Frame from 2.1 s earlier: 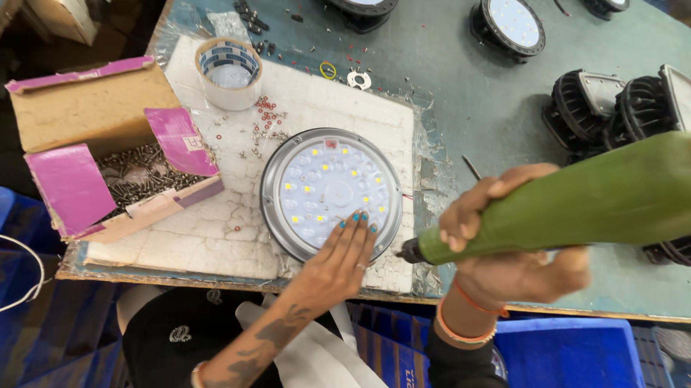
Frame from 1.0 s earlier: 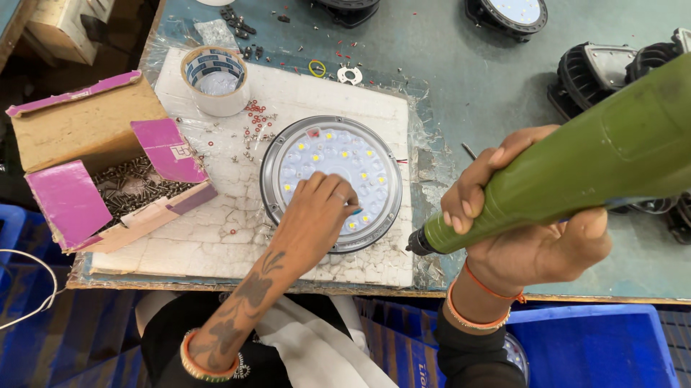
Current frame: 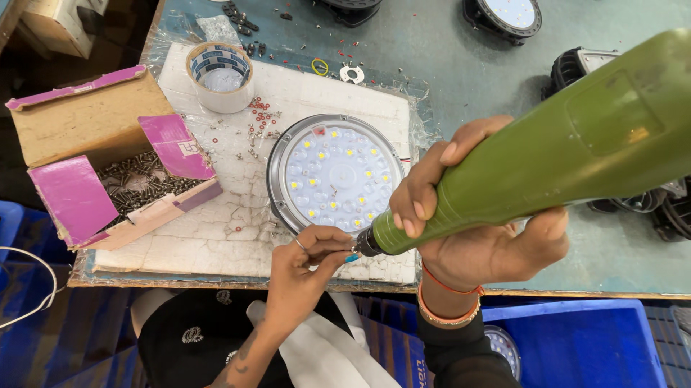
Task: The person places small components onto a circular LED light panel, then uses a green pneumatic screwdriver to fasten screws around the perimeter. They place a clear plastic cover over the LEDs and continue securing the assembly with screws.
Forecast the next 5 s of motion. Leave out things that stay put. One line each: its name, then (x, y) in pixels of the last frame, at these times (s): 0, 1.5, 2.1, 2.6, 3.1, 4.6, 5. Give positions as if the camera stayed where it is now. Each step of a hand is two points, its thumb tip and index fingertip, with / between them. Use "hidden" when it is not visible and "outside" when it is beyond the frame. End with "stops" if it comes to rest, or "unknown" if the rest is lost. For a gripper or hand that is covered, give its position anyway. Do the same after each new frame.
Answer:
green power screwdriver: (534, 160) hidden hidden hidden (495, 41) stops
round LED light with clear cover: (336, 181) (352, 186) (348, 183) (344, 179) (339, 179) (353, 187) (351, 186)
left hand: (347, 255)/(345, 238) (287, 179)/(279, 197) (287, 172)/(277, 194) (295, 171)/(282, 186) (287, 173)/(277, 183) (300, 179)/(289, 179) (308, 186)/(284, 175)
right hand: (582, 223)/(457, 167) (419, 185)/(421, 173) (348, 252)/(361, 232) (345, 247)/(351, 226) (395, 219)/(399, 213) (370, 133)/(368, 102) (366, 130)/(362, 101)

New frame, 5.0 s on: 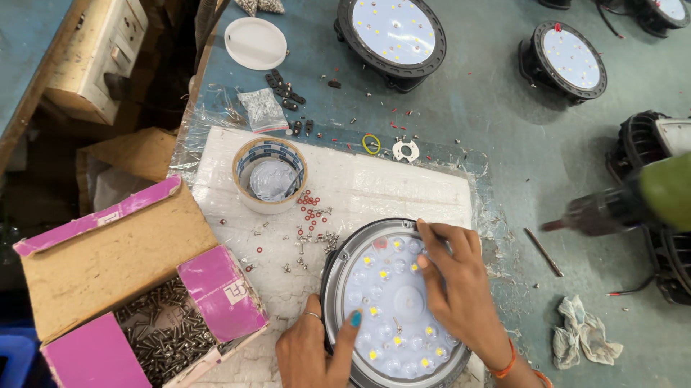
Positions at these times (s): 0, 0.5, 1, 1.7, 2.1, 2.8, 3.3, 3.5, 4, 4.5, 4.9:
green power screwdriver: (664, 194) (664, 194) (664, 194) (664, 194) (664, 194) (664, 194) (681, 296) (689, 338) (679, 358) (675, 359) (665, 349)
round LED light with clear cover: (397, 306) (398, 309) (399, 327) (414, 341) (416, 336) (410, 331) (398, 321) (394, 315) (385, 309) stops
left hand: (352, 319)/(322, 296) (344, 317)/(322, 300) (339, 319)/(325, 316) (354, 342)/(331, 339) (350, 338)/(333, 352) (344, 331)/(328, 323) (335, 330)/(322, 345) (333, 326)/(319, 336) (326, 319)/(310, 335) stops
right hand: (424, 262)/(420, 227) (402, 271)/(411, 224) (396, 292)/(401, 244) (363, 287)/(383, 244) (365, 292)/(389, 248) outside unknown

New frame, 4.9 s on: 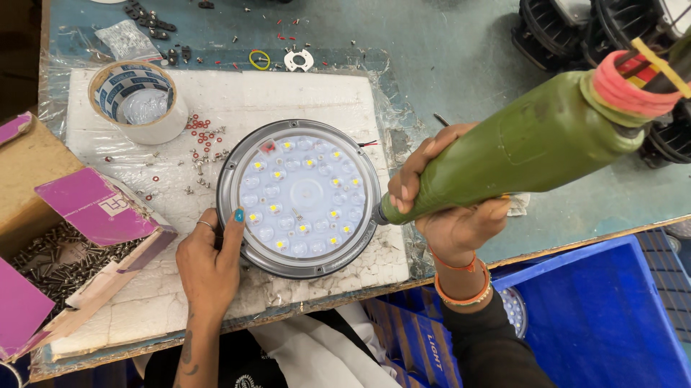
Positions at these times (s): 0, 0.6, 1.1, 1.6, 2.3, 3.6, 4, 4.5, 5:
left hand: (238, 215)/(228, 236) (238, 216)/(229, 236) (238, 216)/(229, 235) (238, 216)/(226, 236) (238, 220)/(230, 236) (269, 227)/(234, 227) (240, 220)/(230, 225) (236, 222)/(232, 224) (243, 234)/(237, 236)
right hand: (516, 215)/(437, 156) (526, 214)/(444, 159) (521, 214)/(442, 154) (524, 222)/(439, 159) (523, 212)/(436, 156) (309, 172)/(313, 129) (301, 192)/(298, 149) (323, 290)/(308, 246) (320, 271)/(309, 247)

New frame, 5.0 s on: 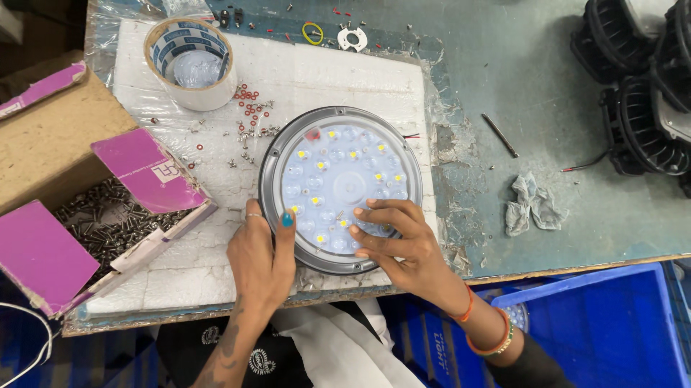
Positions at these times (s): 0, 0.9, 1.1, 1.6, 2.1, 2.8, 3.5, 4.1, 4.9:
left hand: (288, 211)/(275, 212) (287, 213)/(275, 218) (278, 212)/(276, 215) (271, 208)/(271, 222) (273, 207)/(268, 224) (280, 206)/(270, 220) (273, 198)/(271, 221) (271, 198)/(273, 212) (272, 201)/(271, 215)
right hand: (358, 259)/(351, 233) (358, 256)/(349, 243) (356, 273)/(350, 242) (354, 279)/(352, 243) (359, 281)/(351, 242) (350, 278)/(348, 245) (350, 273)/(343, 246) (304, 220)/(286, 172) (309, 225)/(286, 181)

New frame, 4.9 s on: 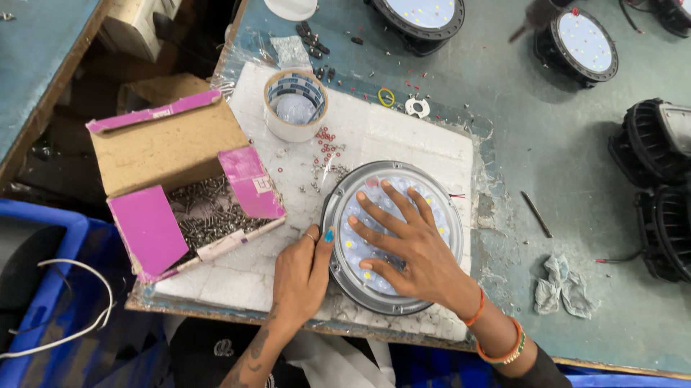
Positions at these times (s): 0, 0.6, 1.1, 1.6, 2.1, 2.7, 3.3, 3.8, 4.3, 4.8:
green power screwdriver: (543, 11) hidden hidden outside outside outside (686, 259) (671, 287) (643, 295) (625, 298)
round LED light with clear cover: (392, 237) (394, 247) (414, 258) stops
small silver screw: hidden hidden hidden hidden (379, 295) (402, 310) (411, 317) (411, 322) hidden hidden
left hand: (331, 236)/(325, 248) (333, 248)/(323, 254) (288, 291)/(297, 262) (315, 289)/(322, 274) (369, 305)/(372, 296) (395, 319)/(401, 306) (404, 324)/(410, 309) (408, 323)/(408, 313) (409, 334)/(407, 304) (401, 328)/(402, 299)
right hand: (362, 265)/(351, 221) (361, 272)/(350, 231) (483, 178)/(485, 145) (496, 0)/(488, 7) unknown

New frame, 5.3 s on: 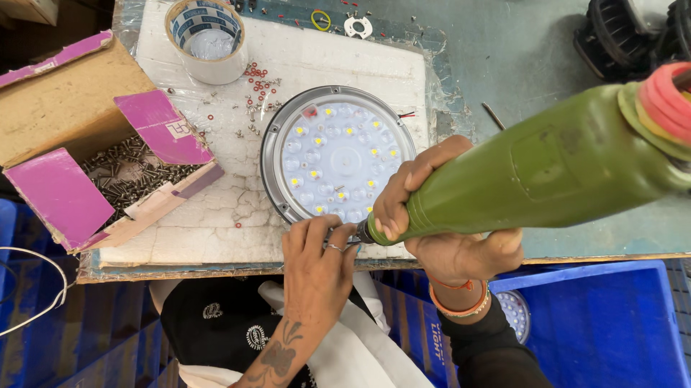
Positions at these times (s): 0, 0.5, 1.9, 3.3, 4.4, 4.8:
green power screwdriver: (534, 172) (541, 179) (537, 142) (546, 133) (547, 142) (546, 141)
round LED light with clear cover: (338, 162) (338, 162) (336, 150) (334, 128) stops
left hand: (354, 249)/(352, 226) (356, 246)/(353, 229) (349, 207)/(364, 174) (353, 193)/(372, 165) stops
right hand: (522, 225)/(422, 182) (534, 233)/(426, 187) (538, 207)/(431, 159) (583, 194)/(455, 141) (553, 196)/(449, 147) (546, 193)/(444, 150)

